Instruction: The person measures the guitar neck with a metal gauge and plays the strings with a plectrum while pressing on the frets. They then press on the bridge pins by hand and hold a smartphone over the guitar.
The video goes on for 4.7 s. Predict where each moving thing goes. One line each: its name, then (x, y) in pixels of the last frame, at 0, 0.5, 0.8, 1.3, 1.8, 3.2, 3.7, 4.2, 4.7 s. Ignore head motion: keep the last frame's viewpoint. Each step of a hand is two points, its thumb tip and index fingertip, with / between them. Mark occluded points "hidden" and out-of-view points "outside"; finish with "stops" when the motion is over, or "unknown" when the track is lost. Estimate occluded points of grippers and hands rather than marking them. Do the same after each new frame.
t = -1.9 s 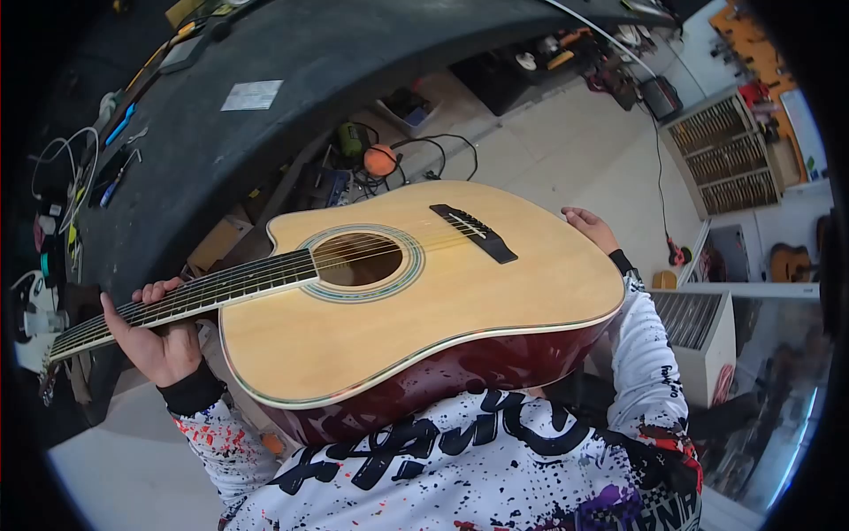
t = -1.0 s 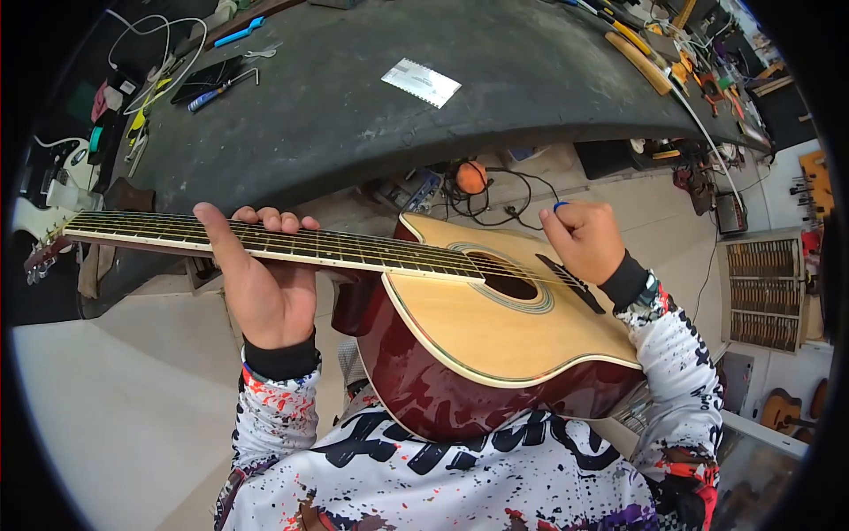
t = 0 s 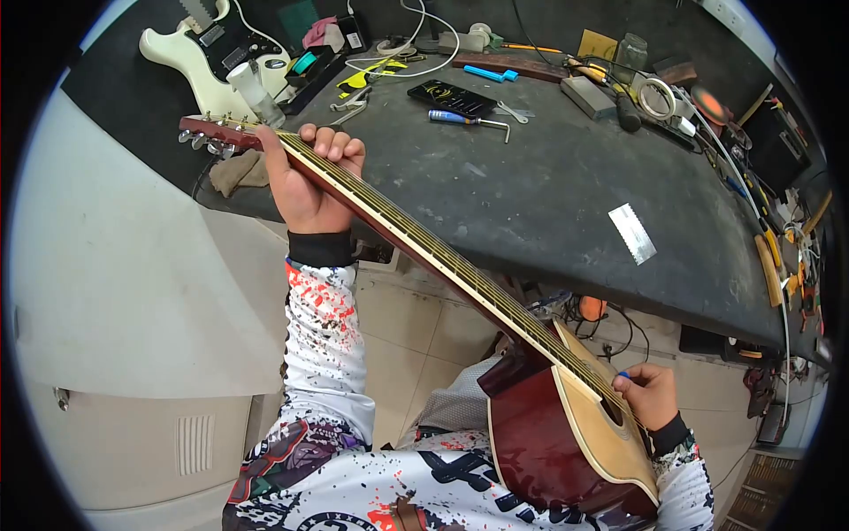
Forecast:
acoustic guitar with dark red sides: (557, 392) (555, 387) (555, 388) (555, 389) (550, 389) (599, 412) (589, 418) (547, 412) (587, 415)
blue plectrum: (624, 376) hidden hidden hidden hidden (636, 391) (637, 382) (680, 404) (644, 394)
left hand: (255, 132)/(314, 137) (260, 129)/(313, 134) (264, 129)/(311, 135) (266, 124)/(308, 146) (260, 127)/(304, 148) (272, 161)/(339, 133) (255, 167)/(351, 112) (257, 174)/(341, 122) (256, 172)/(349, 132)
right hand: (619, 379)/(620, 381) (619, 369)/(618, 373) (618, 372)/(623, 377) (615, 363)/(614, 364) (624, 365)/(623, 373) (637, 386)/(634, 390) (633, 383)/(634, 383) (685, 392)/(681, 400) (640, 396)/(641, 397)

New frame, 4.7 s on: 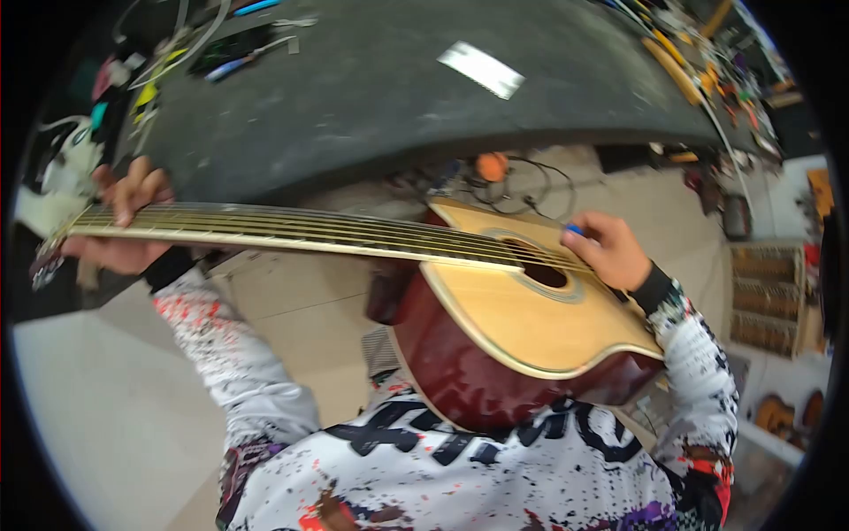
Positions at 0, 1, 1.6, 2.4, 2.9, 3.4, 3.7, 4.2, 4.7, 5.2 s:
acoustic guitar with dark red sides: (491, 292) (494, 288) (498, 289) (470, 292) (467, 296) (501, 292) (499, 292) (508, 295) (491, 293) (503, 297)
blue plectrum: (572, 230) (558, 232) (555, 233) (554, 233) (554, 233) (548, 228) (548, 227) (549, 232) (546, 220) (545, 230)
left hand: (69, 260)/(105, 164) (170, 260)/(229, 215) (169, 257)/(243, 205) (162, 265)/(225, 207) (83, 253)/(110, 207) (91, 252)/(111, 185) (90, 256)/(111, 204) (92, 260)/(115, 205) (89, 251)/(112, 188) (89, 256)/(116, 192)
right hand: (567, 235)/(570, 235) (551, 239)/(545, 237) (547, 240)/(543, 239) (546, 234)/(544, 236) (543, 236)/(544, 236) (543, 231)/(544, 230) (540, 232)/(542, 232) (544, 235)/(546, 234) (537, 227)/(538, 226) (540, 234)/(540, 231)

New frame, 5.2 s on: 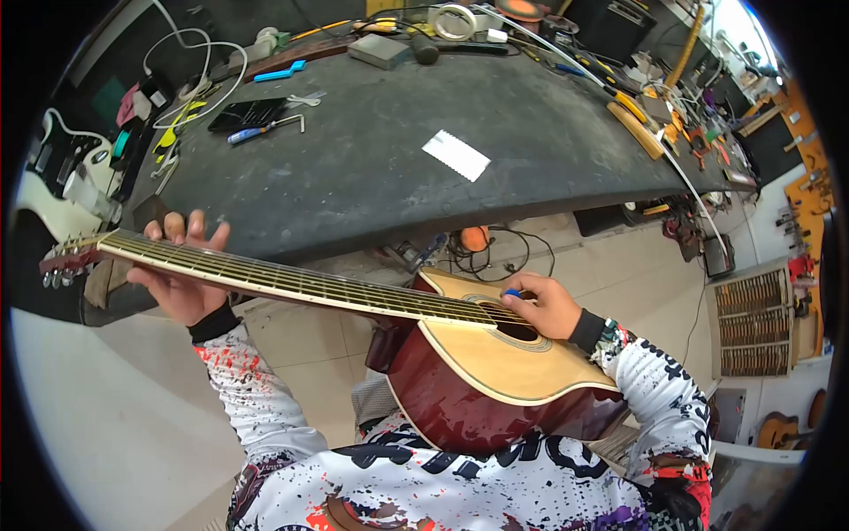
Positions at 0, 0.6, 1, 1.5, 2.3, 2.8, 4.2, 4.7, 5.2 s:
acoustic guitar with dark red sides: (471, 345) (476, 344) (471, 343) (461, 345) (447, 342) (473, 353) (494, 350) (481, 347) (440, 354)
blue plectrum: (512, 293) (515, 292) (520, 297) (517, 292) (528, 296) (536, 298) (532, 305) (532, 292) (527, 307)
left hand: (130, 279)/(159, 232) (128, 280)/(156, 235) (130, 276)/(159, 235) (134, 282)/(156, 241) (163, 289)/(196, 234) (100, 272)/(133, 254) (124, 298)/(135, 256) (130, 299)/(136, 259) (109, 265)/(141, 229)
right hand: (507, 297)/(508, 294) (510, 297)/(513, 294) (513, 299)/(515, 297) (513, 294)/(516, 292) (521, 301)/(518, 299) (529, 302)/(524, 301) (528, 309)/(524, 305) (525, 297)/(525, 298) (520, 309)/(521, 310)

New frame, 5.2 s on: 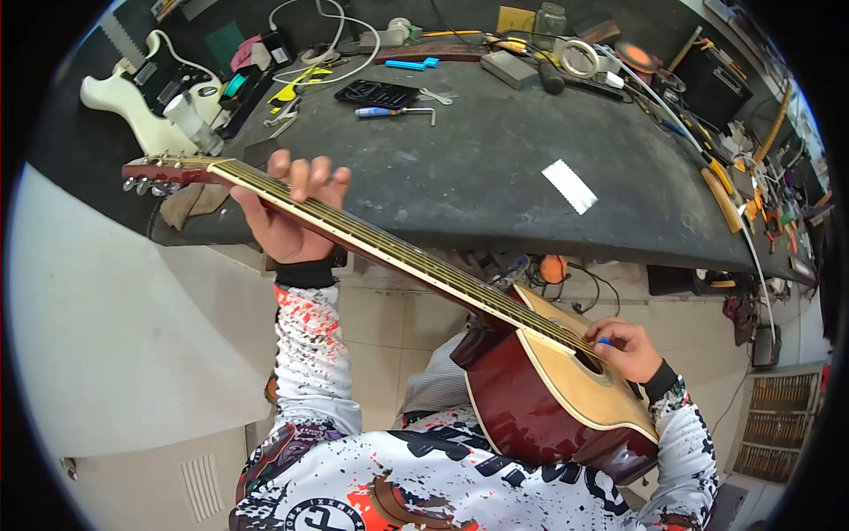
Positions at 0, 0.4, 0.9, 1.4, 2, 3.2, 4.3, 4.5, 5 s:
acoustic guitar with dark red sides: (543, 361) (556, 364) (556, 364) (537, 364) (521, 365) stops
left hand: (232, 190)/(279, 167) (211, 200)/(276, 152) (209, 186)/(274, 169) (204, 186)/(270, 178) (203, 190)/(264, 190) (213, 164)/(259, 181) stops

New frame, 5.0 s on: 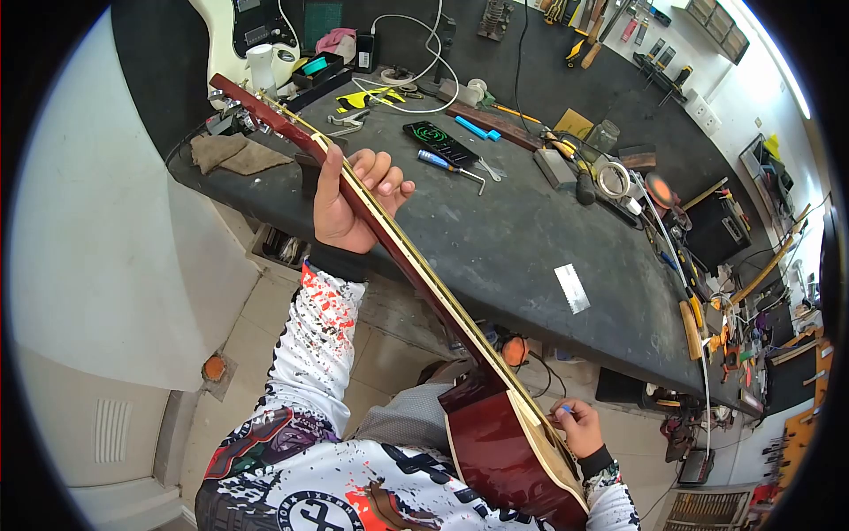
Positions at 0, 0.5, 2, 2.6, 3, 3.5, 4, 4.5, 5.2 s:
acoustic guitar with dark red sides: (512, 409) (517, 410) (558, 418) (521, 378) (520, 376) (524, 376) (530, 378) (535, 382) (528, 380)
blue plectrum: (566, 409) (563, 405) (559, 355) (551, 350) (549, 352) (551, 352) (551, 358) (553, 362) (543, 362)
left hand: (325, 140)/(355, 176) (336, 154)/(381, 173) (315, 168)/(386, 163) (338, 169)/(352, 147) (338, 169)/(348, 148) (336, 166)/(348, 151) (331, 174)/(337, 153) (336, 184)/(333, 158) (331, 182)/(330, 163)
right hand: (557, 410)/(554, 412) (556, 406)/(552, 407) (527, 388)/(531, 365) (515, 384)/(520, 364) (513, 385)/(519, 365) (516, 386)/(521, 366) (517, 392)/(522, 372) (519, 398)/(524, 375) (512, 401)/(515, 375)

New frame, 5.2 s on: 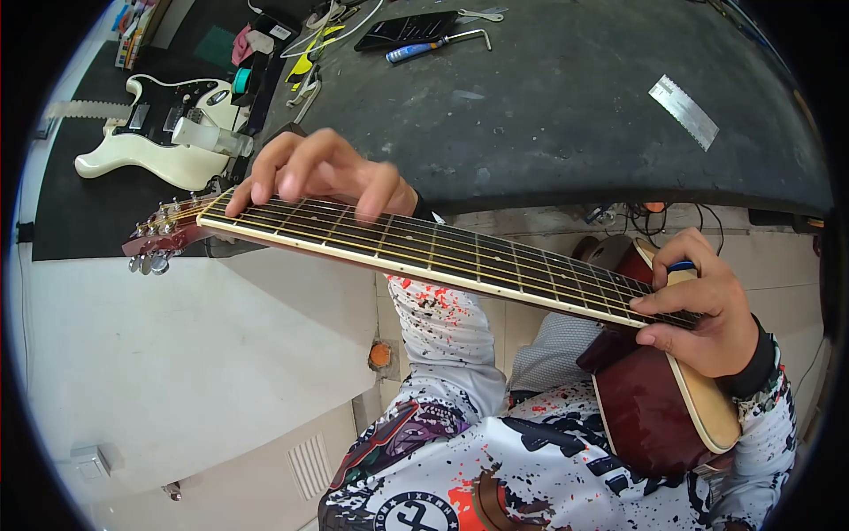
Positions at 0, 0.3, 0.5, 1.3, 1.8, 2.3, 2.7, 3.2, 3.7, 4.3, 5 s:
acoustic guitar with dark red sides: (647, 354) (658, 352) (669, 357) (687, 357) (672, 352) (678, 367) (676, 362) (672, 359) (675, 369) (673, 377) (664, 371)
blue plectrum: (681, 267) (680, 265) (677, 264) (738, 312) (717, 306) (726, 332) (720, 321) (720, 305) (719, 315) (718, 318) (716, 305)
left hand: (256, 219)/(225, 219) (256, 216)/(233, 223) (268, 230)/(233, 224) (434, 252)/(499, 232) (450, 280)/(514, 232) (469, 319)/(547, 276) (447, 301)/(535, 267) (458, 294)/(532, 259) (493, 315)/(544, 279) (321, 280)/(404, 242) (337, 256)/(416, 227)
right hand: (647, 341)/(643, 305) (646, 338)/(643, 304) (646, 338)/(646, 303) (747, 295)/(740, 298) (722, 293)/(720, 299) (723, 333)/(724, 332) (720, 318)/(718, 316) (716, 311)/(717, 309) (713, 318)/(717, 315) (714, 320)/(716, 321) (713, 306)/(715, 308)

